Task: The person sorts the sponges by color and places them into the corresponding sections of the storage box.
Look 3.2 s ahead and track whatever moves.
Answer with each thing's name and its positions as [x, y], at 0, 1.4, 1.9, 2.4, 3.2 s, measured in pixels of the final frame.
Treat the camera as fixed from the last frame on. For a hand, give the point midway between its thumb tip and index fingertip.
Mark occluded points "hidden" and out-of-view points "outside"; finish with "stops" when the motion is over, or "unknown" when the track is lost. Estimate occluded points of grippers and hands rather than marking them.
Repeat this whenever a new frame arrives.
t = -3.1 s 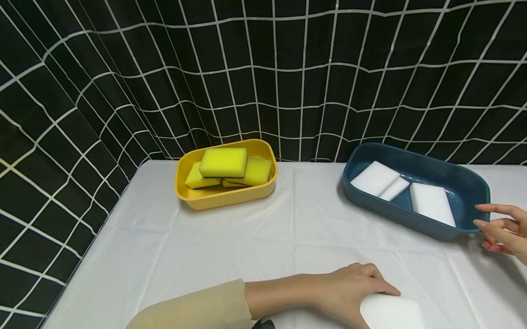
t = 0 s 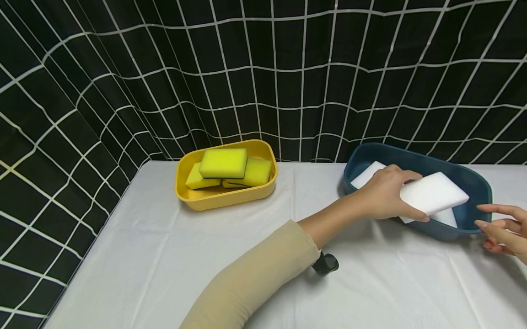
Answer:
left hand: [420, 196] [430, 183] [410, 186] [393, 190] unknown

